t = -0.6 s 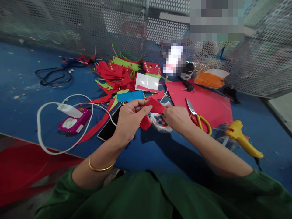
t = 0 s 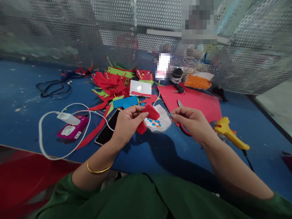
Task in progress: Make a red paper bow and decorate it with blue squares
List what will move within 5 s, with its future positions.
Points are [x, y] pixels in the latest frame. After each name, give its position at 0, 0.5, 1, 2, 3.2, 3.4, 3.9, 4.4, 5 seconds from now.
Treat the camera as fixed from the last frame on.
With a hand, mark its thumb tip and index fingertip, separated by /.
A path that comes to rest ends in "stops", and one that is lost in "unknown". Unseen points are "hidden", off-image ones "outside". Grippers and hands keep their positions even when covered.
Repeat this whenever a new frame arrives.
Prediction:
red paper bow: [147, 116] [173, 128] [177, 130] [177, 134] [174, 136] [174, 136] [175, 135] [173, 132] [175, 129]
small blue paper square: [170, 115] [185, 129] [188, 127] [182, 131] [178, 128] [178, 129] [177, 127] [176, 124] [178, 123]
left hand: [151, 112]/[148, 111] [180, 125]/[175, 121] [182, 128]/[179, 128] [181, 131]/[179, 133] [180, 133]/[177, 129] [180, 132]/[178, 130] [178, 129]/[176, 128] [179, 123]/[176, 129] [183, 129]/[177, 131]
right hand: [170, 115]/[171, 117] [186, 130]/[186, 132] [190, 127]/[188, 127] [184, 128]/[185, 131] [181, 128]/[182, 130] [180, 128]/[182, 131] [185, 125]/[186, 123] [182, 128]/[183, 119] [184, 126]/[186, 118]

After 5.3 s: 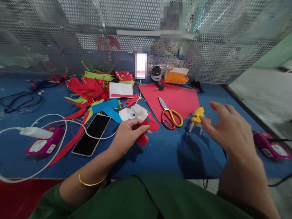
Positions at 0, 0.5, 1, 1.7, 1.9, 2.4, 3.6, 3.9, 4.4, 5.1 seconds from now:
yellow hot glue gun: [200, 117] [203, 121] [192, 137] [165, 139] stops
left hand: [152, 126]/[149, 127] [150, 127]/[148, 129] [150, 125]/[147, 129] [147, 122]/[148, 124] stops
right hand: [200, 116]/[204, 107] [203, 125]/[202, 123] [184, 141]/[179, 131] [160, 149]/[164, 143] [159, 148]/[165, 144] [159, 147]/[165, 145] [159, 145]/[168, 146] [159, 145]/[168, 146] [159, 144]/[169, 146] [159, 147]/[168, 147]

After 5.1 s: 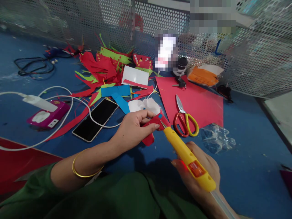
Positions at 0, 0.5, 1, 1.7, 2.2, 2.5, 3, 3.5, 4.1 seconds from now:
red paper bow: [154, 125] [155, 124] [154, 125] [155, 125] [136, 109] [124, 101] [121, 102] [121, 103] [133, 111]
yellow hot glue gun: [188, 157] [204, 158] [192, 156] [252, 140] [227, 136] [227, 142] stops
small blue paper square: [160, 116] [160, 114] [160, 115] [160, 115] [139, 95] [125, 87] [122, 89] [121, 90] [136, 99]
left hand: [161, 125]/[160, 123] [160, 123]/[159, 120] [161, 126]/[158, 123] [166, 126]/[161, 121] [142, 108]/[139, 102] [130, 99]/[129, 94] [125, 98]/[126, 95] [124, 100]/[126, 96] [139, 111]/[138, 103]
right hand: [171, 160]/[180, 160] [185, 155]/[189, 156] [176, 158]/[180, 155] [225, 141]/[228, 138] [222, 140]/[220, 138] unknown

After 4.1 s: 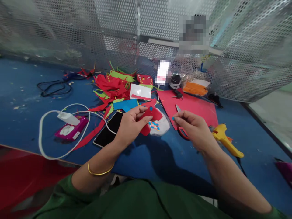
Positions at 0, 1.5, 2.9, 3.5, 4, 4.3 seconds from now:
red paper bow: [150, 118] [179, 131] [179, 127] [177, 133] [178, 136] [178, 136]
small blue paper square: [151, 109] [184, 123] [182, 119] [180, 125] [182, 129] [182, 129]
small blue paper square: [173, 119] [184, 133] [191, 132] [185, 135] [183, 134] [182, 134]
left hand: [155, 117]/[152, 112] [185, 135]/[182, 136] [180, 130]/[179, 133] [182, 132]/[175, 125] [185, 136]/[180, 134] [185, 136]/[180, 134]
right hand: [174, 117]/[173, 120] [187, 132]/[184, 133] [192, 131]/[193, 134] [188, 133]/[188, 137] [186, 134]/[186, 137] [185, 133]/[186, 137]

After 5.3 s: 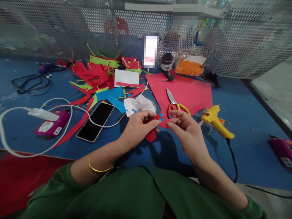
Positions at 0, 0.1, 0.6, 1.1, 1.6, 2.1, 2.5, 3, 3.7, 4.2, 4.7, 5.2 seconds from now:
red paper bow: [158, 123] [158, 124] [157, 126] [158, 125] [157, 127] [156, 127] [156, 128] [156, 128] [161, 118] [167, 123] [157, 122] [166, 113]
small blue paper square: [162, 115] [162, 115] [160, 118] [160, 118] [160, 117] [158, 119] [158, 118] [162, 116] [168, 113] [171, 111] [173, 110] [176, 109]
small blue paper square: [162, 120] [163, 120] [162, 122] [161, 122] [160, 123] [159, 123] [159, 124] [162, 121] [168, 116] [170, 115] [172, 114] [174, 112]
left hand: [163, 121]/[160, 122] [163, 120]/[160, 122] [163, 121]/[161, 125] [163, 123]/[161, 124] [161, 117]/[160, 126] [164, 122]/[158, 114] [161, 118]/[158, 114] [164, 121]/[156, 110] [152, 105]/[150, 102] [138, 100]/[135, 126] [167, 125]/[156, 137] [146, 103]/[142, 104]
right hand: [168, 122]/[169, 113] [168, 122]/[170, 113] [167, 124]/[169, 115] [167, 124]/[170, 114] [167, 125]/[169, 114] [165, 127]/[167, 115] [165, 127]/[167, 115] [166, 126]/[168, 115] [176, 123]/[182, 112] [171, 130]/[177, 117] [167, 132]/[173, 135] [179, 119]/[184, 108]

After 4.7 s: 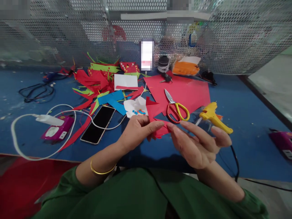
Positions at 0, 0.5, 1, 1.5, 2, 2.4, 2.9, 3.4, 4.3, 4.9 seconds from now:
red paper bow: [156, 120] [164, 112] [158, 120] [157, 123] [154, 125] [155, 124] [155, 125] [156, 124] [156, 124] [163, 115]
small blue paper square: [171, 109] [173, 107] [165, 112] [159, 116] [159, 118] [160, 117] [161, 117] [160, 117] [159, 117] [171, 108]
small blue paper square: [170, 112] [172, 110] [165, 116] [160, 121] [159, 121] [160, 121] [161, 120] [160, 121] [159, 121] [170, 112]
left hand: [164, 122]/[156, 135] [144, 103]/[140, 104] [141, 99]/[137, 118] [159, 117]/[155, 122] [151, 109]/[149, 114] [165, 121]/[154, 120] [148, 107]/[145, 119] [160, 118]/[153, 122] [155, 114]/[153, 121] [136, 92]/[136, 99]
right hand: [166, 130]/[172, 133] [176, 117]/[181, 106] [170, 121]/[170, 111] [165, 125]/[165, 115] [165, 126]/[165, 116] [165, 126]/[165, 116] [165, 125]/[166, 115] [164, 126]/[165, 116] [164, 126]/[165, 116] [174, 118]/[176, 109]

